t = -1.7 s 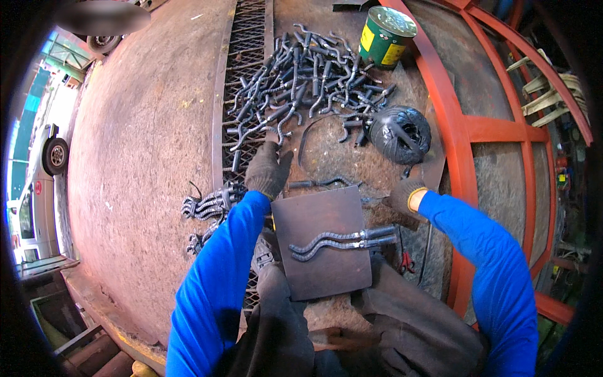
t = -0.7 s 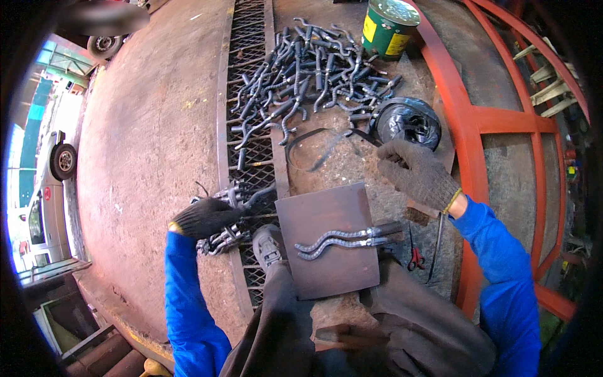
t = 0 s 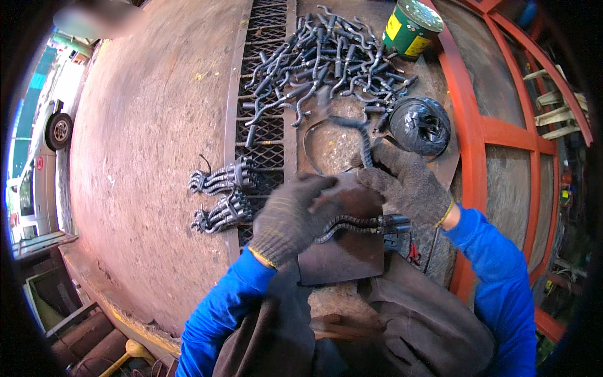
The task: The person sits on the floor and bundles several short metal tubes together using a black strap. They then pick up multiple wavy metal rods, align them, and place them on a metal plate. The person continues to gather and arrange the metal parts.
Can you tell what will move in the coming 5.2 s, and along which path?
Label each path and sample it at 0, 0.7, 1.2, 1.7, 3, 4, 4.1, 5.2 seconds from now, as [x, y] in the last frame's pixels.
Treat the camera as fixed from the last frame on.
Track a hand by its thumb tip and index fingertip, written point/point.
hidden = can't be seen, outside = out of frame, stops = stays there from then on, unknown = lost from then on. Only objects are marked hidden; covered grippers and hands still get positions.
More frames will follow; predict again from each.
wavy metal rod with sleeve: [364, 141] [351, 209] [356, 219] stops
wavy metal rod with sleeve: [372, 110] [372, 110] [362, 113] [361, 121] [353, 200] [353, 210] stops
left hand: [330, 201]/[328, 182] [328, 245]/[330, 206] [335, 239]/[339, 207] [337, 235]/[341, 208] [304, 221]/[305, 207] [342, 236]/[342, 196] [342, 235]/[340, 194] [308, 138]/[298, 114]
right hand: [365, 178]/[360, 163] [372, 213]/[366, 205] [371, 109]/[365, 102] [366, 106]/[362, 98] [396, 197]/[401, 198] [352, 115]/[350, 106] [353, 112]/[351, 103] [333, 204]/[295, 137]

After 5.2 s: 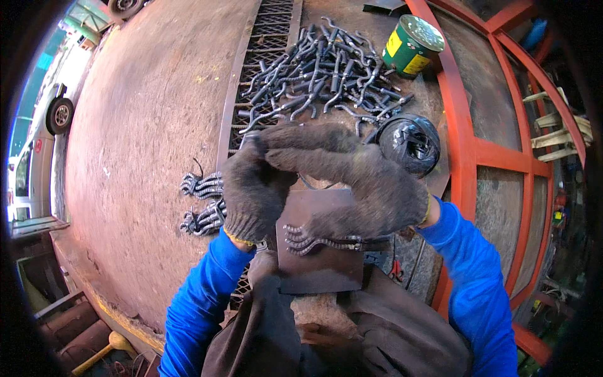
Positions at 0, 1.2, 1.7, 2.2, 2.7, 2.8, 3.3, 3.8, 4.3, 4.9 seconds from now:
wavy metal rod with sleeve: [256, 138] [332, 218] [334, 218] stops
wavy metal rod with sleeve: hidden hidden hidden hidden hidden hidden [312, 105] [287, 197] [340, 251] [343, 243]
left hand: [295, 156]/[287, 132] [292, 238]/[286, 225] [294, 241]/[291, 230] [298, 244]/[294, 222] [290, 237]/[286, 219] [290, 236]/[285, 217] [289, 189]/[271, 156] [277, 187]/[300, 165] [288, 243]/[290, 234] [294, 254]/[287, 250]
right hand: [310, 223]/[279, 158] [377, 236]/[371, 215] [380, 234]/[374, 216] [371, 152]/[369, 141] [368, 121]/[367, 117] [373, 110]/[372, 106] [330, 104]/[305, 85] [333, 224]/[327, 188] [383, 266]/[369, 258] [394, 254]/[395, 235]

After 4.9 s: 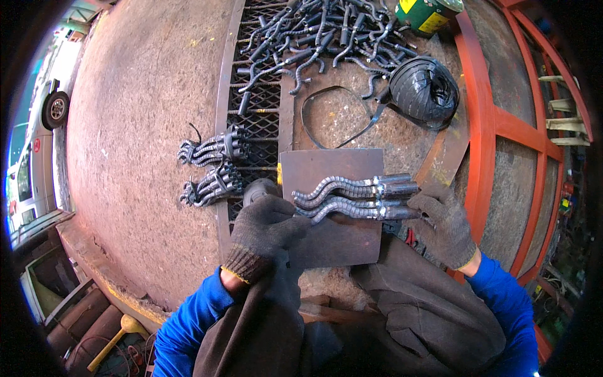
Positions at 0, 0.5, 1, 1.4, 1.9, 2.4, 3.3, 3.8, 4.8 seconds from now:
wavy metal rod with sleeve: [358, 211] [354, 203] stops
wavy metal rod with sleeve: hidden hidden hidden hidden hidden hidden [349, 26] [327, 144] [356, 223]
left hand: [303, 224]/[294, 219] [310, 217]/[291, 208] [308, 216]/[289, 206] [308, 217]/[288, 208] [279, 194]/[270, 194] [285, 194]/[276, 193] [283, 186]/[275, 184] [342, 188]/[333, 146] [305, 238]/[305, 218]
right hand: [413, 225]/[415, 203] [412, 218]/[415, 201] [413, 216]/[416, 204] [403, 128]/[405, 115] [309, 97]/[293, 87] [308, 96]/[306, 93] [343, 25]/[342, 20] [322, 161]/[315, 82] [403, 241]/[403, 219]

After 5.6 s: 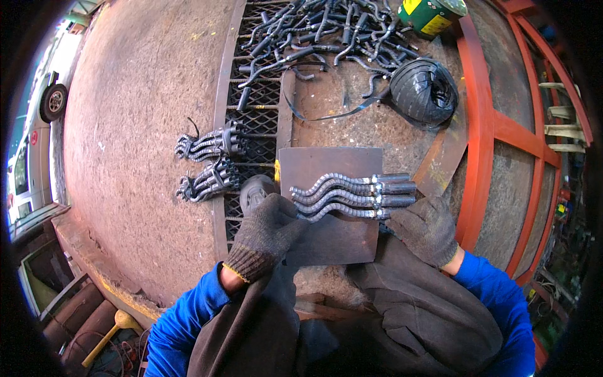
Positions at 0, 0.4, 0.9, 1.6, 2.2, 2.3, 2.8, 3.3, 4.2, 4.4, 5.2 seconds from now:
wavy metal rod with sleeve: [252, 80] [252, 80] [250, 80] [281, 51] [450, 73] [422, 97] [354, 185] [354, 185] [350, 183] [349, 191] [350, 188]
left hand: [304, 225]/[290, 214] [295, 216]/[280, 207] [255, 89]/[243, 74] [275, 76]/[268, 78] [351, 127]/[351, 106] [327, 115]/[330, 97] [306, 197]/[304, 190] [304, 211]/[294, 195] [298, 200]/[294, 184] [297, 205]/[292, 188] [303, 204]/[296, 186]
right hand: [397, 231]/[394, 217] [394, 210]/[402, 178] [358, 113]/[365, 97] [375, 123]/[378, 89] [426, 105]/[415, 95] [420, 132]/[415, 117] [392, 214]/[384, 183] [391, 201]/[383, 182] [388, 204]/[381, 178] [389, 210]/[384, 185] [389, 209]/[384, 179]

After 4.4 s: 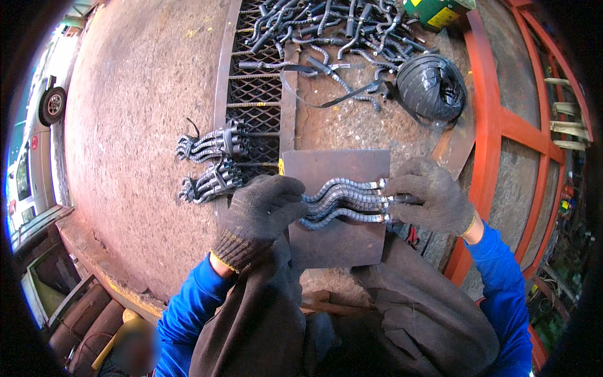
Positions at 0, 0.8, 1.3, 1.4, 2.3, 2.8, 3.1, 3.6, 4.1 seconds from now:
wavy metal rod with sleeve: [339, 81] [339, 81] [339, 81] [339, 81] [383, 10] [385, 234] [370, 232] [364, 227] [365, 218]
left hand: [302, 210]/[297, 192] [308, 208]/[300, 189] [286, 188]/[283, 174] [285, 184]/[283, 171] [282, 154]/[270, 120] [314, 250]/[323, 239] [310, 243]/[314, 234] [297, 226]/[300, 221] [294, 224]/[299, 218]
right hand: [397, 214]/[391, 188] [396, 213]/[391, 182] [375, 104]/[376, 96] [353, 76]/[355, 71] [367, 34]/[362, 30] [431, 252]/[435, 210] [419, 250]/[423, 224] [413, 248]/[419, 224] [420, 244]/[423, 217]

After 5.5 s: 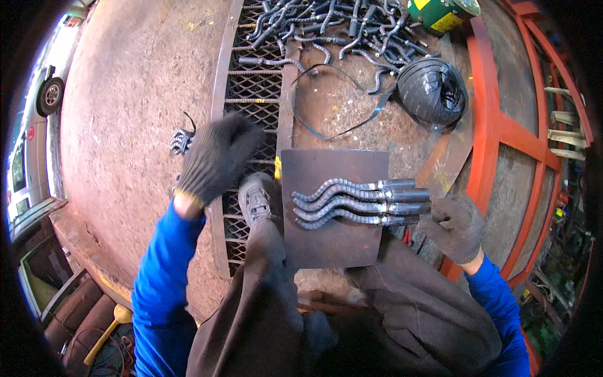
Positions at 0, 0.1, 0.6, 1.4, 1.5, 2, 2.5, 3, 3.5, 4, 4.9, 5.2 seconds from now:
wavy metal rod with sleeve: [272, 62] [272, 62] [265, 65] [141, 54] [161, 61] [363, 238] [363, 239] [360, 228] [361, 222] stops
black plastic strap: [318, 136] [318, 136] [318, 136] [318, 136] [318, 136] [318, 136] [318, 136] [318, 136] [318, 136] [318, 136] [298, 121] [301, 115]
left hand: [259, 128]/[253, 128] [258, 80]/[259, 72] [288, 68]/[294, 55] [151, 39]/[145, 58] [149, 51]/[153, 63] [310, 243]/[316, 230] [293, 249]/[292, 245] [290, 241]/[291, 233] [288, 247]/[296, 234] [287, 242]/[289, 229] [279, 124]/[289, 104] [295, 116]/[295, 111]
right hand: [421, 225]/[434, 209] [434, 212]/[446, 198] [452, 207]/[455, 200] [456, 197]/[462, 187] [447, 201]/[455, 185] [421, 256]/[397, 251] [411, 250]/[409, 231] [414, 243]/[416, 220] [419, 235]/[420, 218] [416, 230]/[421, 221] [484, 166]/[477, 164] [487, 170]/[481, 168]

